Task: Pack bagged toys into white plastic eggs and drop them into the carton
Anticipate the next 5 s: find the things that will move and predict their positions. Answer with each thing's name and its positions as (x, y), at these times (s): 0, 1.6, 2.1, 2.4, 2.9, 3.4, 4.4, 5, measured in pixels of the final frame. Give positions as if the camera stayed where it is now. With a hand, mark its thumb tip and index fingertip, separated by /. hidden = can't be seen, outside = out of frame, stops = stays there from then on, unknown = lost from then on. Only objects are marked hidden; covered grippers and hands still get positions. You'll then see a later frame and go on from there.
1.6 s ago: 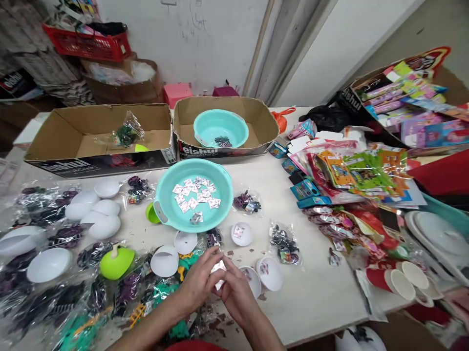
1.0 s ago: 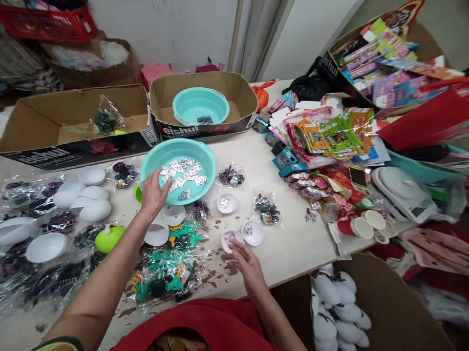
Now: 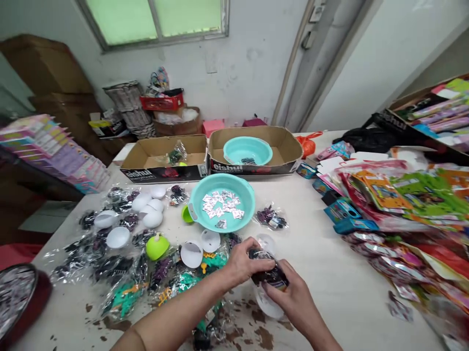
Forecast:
bagged black toy: (267, 270) (262, 279) (270, 307) (256, 315) (223, 331) (214, 312) (193, 340) (219, 327)
white egg bottom half: (269, 304) (269, 304) hidden hidden hidden (211, 334) (202, 346) (234, 329)
white egg top half with brown mark: (191, 254) (191, 254) (191, 254) (191, 254) (191, 254) (195, 253) (205, 296) (205, 304)
left hand: (277, 264)/(267, 250) (271, 282)/(270, 285) (279, 309)/(278, 310) unknown
right hand: (265, 281)/(266, 274) (289, 331)/(287, 323) (253, 325)/(264, 295) unknown

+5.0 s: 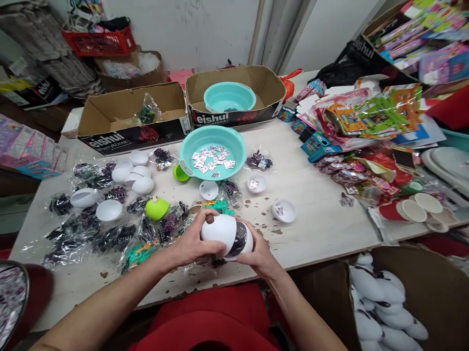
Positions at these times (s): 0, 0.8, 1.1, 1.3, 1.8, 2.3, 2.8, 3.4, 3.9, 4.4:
white egg bottom half: (246, 241) (247, 247) (248, 248) (246, 250) (256, 258) (269, 252) (269, 252) (280, 260) (367, 292) hidden
white egg top half with brown mark: (218, 233) (223, 247) (223, 244) (222, 246) (228, 254) (237, 247) (237, 247) (246, 255) (343, 274) hidden
bagged dark purple toy: (230, 190) (230, 190) (230, 190) (230, 190) (230, 190) (230, 190) (230, 190) (230, 190) (230, 190) (240, 193)
left hand: (222, 247)/(220, 218) (229, 265)/(225, 231) (229, 259)/(223, 228) (231, 255)/(224, 228) (243, 247)/(233, 237) (249, 240)/(240, 232) (250, 239)/(241, 234) (260, 240)/(249, 238) (243, 215)/(237, 197) (247, 202)/(244, 197)
right hand: (236, 259)/(234, 219) (236, 269)/(234, 227) (238, 262)/(232, 227) (240, 246)/(234, 226) (246, 276)/(241, 235) (261, 260)/(252, 231) (261, 254)/(254, 231) (269, 277)/(267, 240) (358, 285)/(351, 284) (428, 302)/(426, 307)

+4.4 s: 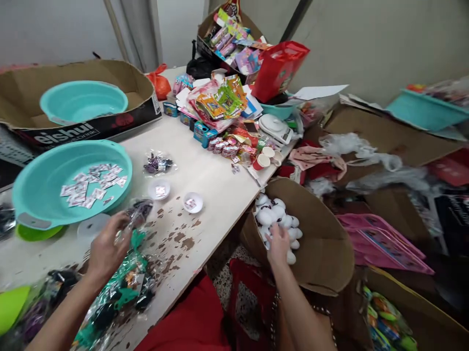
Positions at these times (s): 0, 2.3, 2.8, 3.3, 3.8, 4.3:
bagged dark purple toy: (139, 212) hidden hidden (194, 259) hidden hidden

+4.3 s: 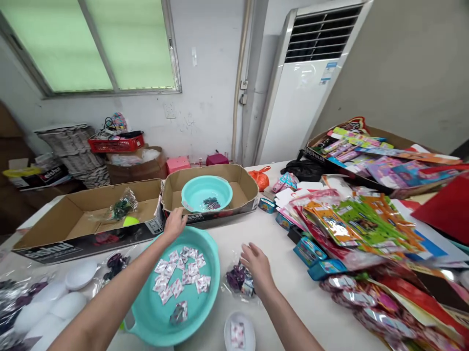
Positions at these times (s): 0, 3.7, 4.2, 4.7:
teal basin of dark packets: (207, 195) outside (222, 201) (223, 205)

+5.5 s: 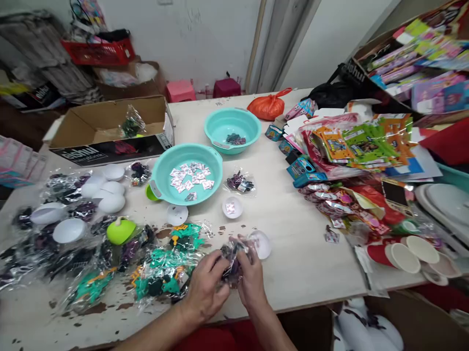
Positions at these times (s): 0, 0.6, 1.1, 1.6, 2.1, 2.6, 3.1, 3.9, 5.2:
bagged dark purple toy: (234, 259) (208, 270) (225, 277) (256, 266) (256, 248) (223, 275) (223, 259) (210, 284) hidden
white egg bottom half: (260, 244) (260, 244) (260, 244) (260, 244) (266, 258) (228, 271) (219, 276) (222, 295) (235, 303)
white egg top half with brown streaks: (177, 214) (177, 214) (177, 214) (177, 214) (177, 214) (177, 214) (173, 217) (180, 244) (213, 297)
left hand: (218, 273)/(226, 256) (209, 259)/(202, 261) (237, 276)/(241, 281) (263, 261)/(264, 263) (272, 248)/(266, 250) (227, 267)/(242, 253) (176, 229)/(176, 232) (186, 254)/(185, 233) (212, 309)/(216, 272)
right hand: (237, 251)/(244, 239) (225, 275)/(225, 251) (245, 267)/(233, 267) (277, 262)/(274, 250) (254, 265)/(256, 234) (213, 289)/(209, 258) (219, 275)/(220, 248) (201, 315)/(204, 277) (207, 337)/(225, 267)

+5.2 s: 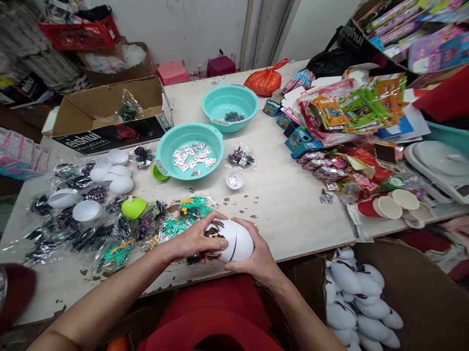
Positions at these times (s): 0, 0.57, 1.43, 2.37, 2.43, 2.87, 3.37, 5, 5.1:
white egg bottom half: (244, 244) (252, 237) (343, 298) hidden hidden hidden hidden hidden hidden
white egg top half with brown streaks: (226, 240) (231, 237) (331, 276) hidden hidden hidden hidden hidden hidden
bagged purple toy with label: (240, 158) (240, 158) (240, 158) (285, 186) (293, 204) (258, 216) (243, 190) hidden hidden
left hand: (227, 243)/(226, 222) (232, 218)/(229, 223) (207, 212)/(194, 195) (283, 182)/(290, 175) (288, 201)/(296, 195) (273, 208)/(272, 207) (252, 181)/(253, 183) (98, 192)/(94, 187) (106, 182)/(95, 179)
right hand: (224, 265)/(234, 219) (236, 264)/(245, 219) (355, 292)/(342, 291) (312, 212)/(333, 205) (311, 198)/(316, 190) (273, 201)/(265, 203) unknown

